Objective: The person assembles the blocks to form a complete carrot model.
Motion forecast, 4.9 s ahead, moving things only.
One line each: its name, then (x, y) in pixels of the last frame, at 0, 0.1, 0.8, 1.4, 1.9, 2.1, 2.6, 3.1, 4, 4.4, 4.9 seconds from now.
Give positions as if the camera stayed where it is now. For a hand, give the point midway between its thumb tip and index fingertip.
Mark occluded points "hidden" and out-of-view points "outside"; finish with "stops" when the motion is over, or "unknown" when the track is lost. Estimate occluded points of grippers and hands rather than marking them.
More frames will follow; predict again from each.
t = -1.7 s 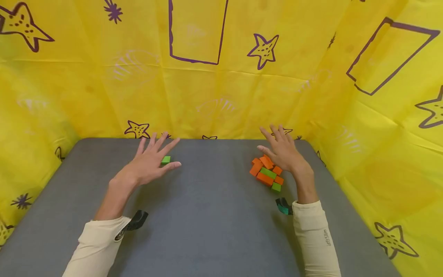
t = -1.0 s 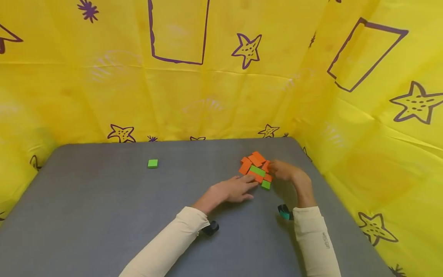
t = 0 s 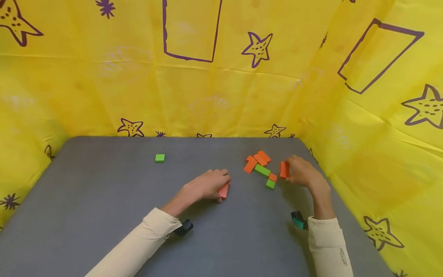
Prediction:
orange rectangular block: (224, 190) (212, 188) (181, 191) (182, 193) (182, 192) (183, 193) stops
orange rectangular block: (284, 169) (273, 169) (195, 191) (192, 193) (192, 192) (193, 193) stops
orange rectangular block: (264, 156) (264, 156) (264, 156) (264, 156) (264, 156) (264, 156) (263, 156) (280, 167) (229, 170) (207, 190) (205, 192)
left hand: (222, 194) (211, 192) (181, 194) (181, 194) (182, 194) (181, 193) (184, 209) (185, 205) stops
right hand: (283, 175) (273, 172) (193, 194) (183, 197) (185, 197) (185, 194) (259, 156) (276, 168) (226, 173) (200, 192) (194, 193)

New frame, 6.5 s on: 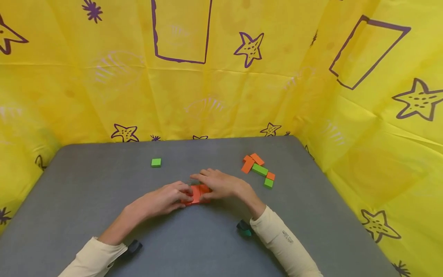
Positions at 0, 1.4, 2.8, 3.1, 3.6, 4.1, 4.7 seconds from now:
orange square block: (247, 158) (231, 172) (192, 210) stops
right hand: (192, 189) (228, 175) (186, 211) (186, 210) (192, 199) (256, 174) (275, 183)

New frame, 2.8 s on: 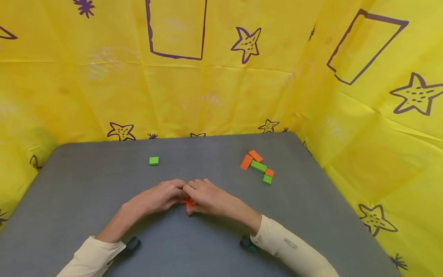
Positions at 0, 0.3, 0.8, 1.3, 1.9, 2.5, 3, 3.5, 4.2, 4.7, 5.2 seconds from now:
orange square block: (269, 172) (269, 172) (269, 172) (273, 175) (277, 177) (263, 179) (211, 201) (201, 206) stops
right hand: (184, 209) (184, 209) (191, 197) (255, 171) (274, 180) (261, 184) (212, 204) (201, 208) (197, 210) (190, 214) (229, 163)

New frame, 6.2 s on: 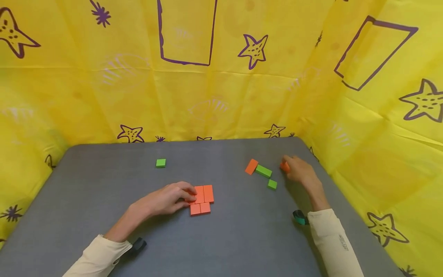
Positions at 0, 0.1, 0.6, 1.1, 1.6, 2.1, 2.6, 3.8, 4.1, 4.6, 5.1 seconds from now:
orange rectangular block: (285, 167) (284, 163) (245, 177) (201, 223) (199, 220) stops
orange triangular block: (251, 166) (251, 166) (251, 166) (251, 166) (251, 166) (251, 166) (248, 169) (235, 183) (220, 198) (196, 226) (197, 227)
right hand: (285, 169) (284, 167) (246, 183) (203, 227) (199, 224) (207, 198) (247, 170) (230, 181) (213, 199) (193, 235) (192, 235)

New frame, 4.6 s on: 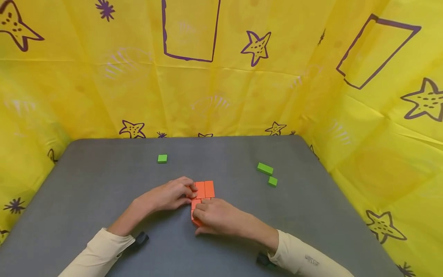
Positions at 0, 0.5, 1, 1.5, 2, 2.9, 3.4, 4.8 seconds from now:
green rectangular block: (265, 168) (265, 168) (265, 168) (265, 168) (265, 168) (261, 164) (234, 158) (200, 178)
right hand: (194, 230) (194, 230) (194, 228) (200, 218) (229, 180) (264, 169) (236, 162) (197, 176)

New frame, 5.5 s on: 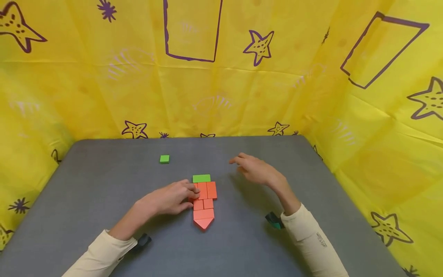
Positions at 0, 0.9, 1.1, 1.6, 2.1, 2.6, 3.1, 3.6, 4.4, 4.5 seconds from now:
green square block: hidden (275, 183) (263, 175) (227, 167) (211, 172) (212, 173) (210, 173) (210, 175) hidden hidden
left hand: (192, 203) (192, 203) (193, 204) (192, 204) (192, 204) (193, 204) (192, 205) (192, 205) (171, 165) (166, 159)
right hand: (230, 169) (271, 185) (261, 179) (225, 170) (207, 175) (205, 174) (213, 181) (211, 190) stops

